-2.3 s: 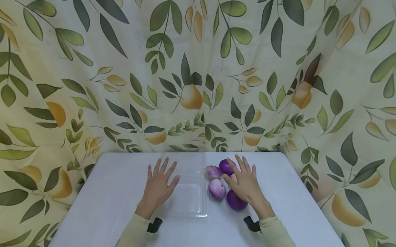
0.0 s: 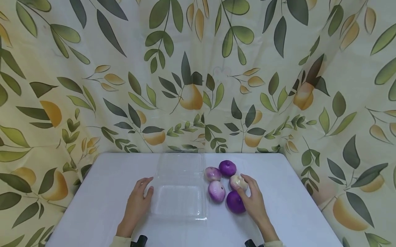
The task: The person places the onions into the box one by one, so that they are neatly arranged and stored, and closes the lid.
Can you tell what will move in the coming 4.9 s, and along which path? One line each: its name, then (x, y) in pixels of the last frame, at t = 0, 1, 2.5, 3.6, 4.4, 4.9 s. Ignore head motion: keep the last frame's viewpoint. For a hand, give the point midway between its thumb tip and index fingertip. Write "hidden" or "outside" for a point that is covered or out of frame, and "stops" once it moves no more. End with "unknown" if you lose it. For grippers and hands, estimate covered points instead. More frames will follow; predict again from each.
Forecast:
dark purple onion: (236, 202) (236, 202) (236, 201) (235, 194) (229, 191) (225, 191)
right hand: (246, 181) (247, 189) (243, 197) (242, 190) (236, 187) (232, 187)

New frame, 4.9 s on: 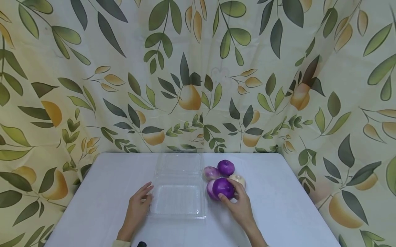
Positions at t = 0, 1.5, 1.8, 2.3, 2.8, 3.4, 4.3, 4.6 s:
dark purple onion: (223, 189) (211, 192) (206, 192) (199, 191) (191, 191) (186, 192) (176, 185) (173, 187)
right hand: (230, 185) (217, 189) (214, 188) (205, 188) (198, 188) (192, 188) (182, 181) (179, 181)

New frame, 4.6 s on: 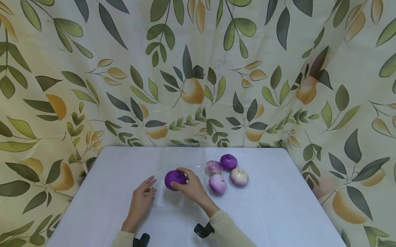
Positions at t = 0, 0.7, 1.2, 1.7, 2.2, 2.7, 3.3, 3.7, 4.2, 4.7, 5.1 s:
dark purple onion: (175, 180) (169, 181) (168, 182) (167, 183) stops
right hand: (181, 175) (176, 176) (175, 176) (175, 179) (175, 178) (175, 177) (176, 175) (178, 175) (182, 177) (187, 179) (192, 181)

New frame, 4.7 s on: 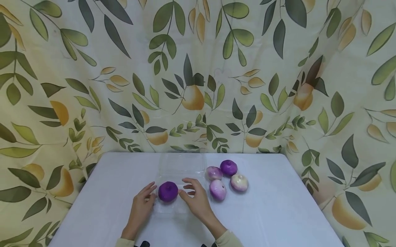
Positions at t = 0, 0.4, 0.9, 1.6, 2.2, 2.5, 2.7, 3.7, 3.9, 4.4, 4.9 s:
right hand: (187, 184) (193, 186) (203, 185) (216, 185) (228, 181) (237, 176) (240, 175) (249, 174) (250, 174) (250, 176) (250, 178)

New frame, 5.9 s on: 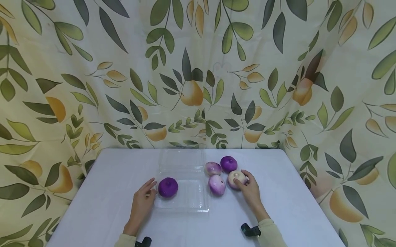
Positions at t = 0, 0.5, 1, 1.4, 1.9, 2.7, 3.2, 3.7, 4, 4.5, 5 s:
cream-white onion with purple tinge: (237, 180) (243, 173) (243, 172) (243, 171) (236, 173) (224, 180) (216, 182) (208, 187) (203, 190) (197, 191) (192, 188)
right hand: (245, 174) (252, 169) (253, 168) (251, 167) (246, 169) (234, 174) (226, 176) (217, 181) (213, 184) (206, 185) (202, 182)

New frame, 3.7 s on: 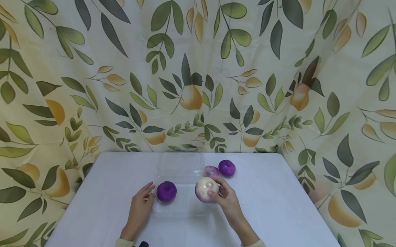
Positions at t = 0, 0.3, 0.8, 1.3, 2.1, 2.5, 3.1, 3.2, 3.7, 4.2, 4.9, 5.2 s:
cream-white onion with purple tinge: (207, 190) (202, 193) (195, 195) (191, 191) (185, 188) (186, 188) (186, 190) stops
right hand: (216, 185) (211, 188) (205, 188) (201, 186) (194, 183) (193, 183) (193, 183) (193, 183) (192, 182) (194, 180) (197, 177) (203, 176)

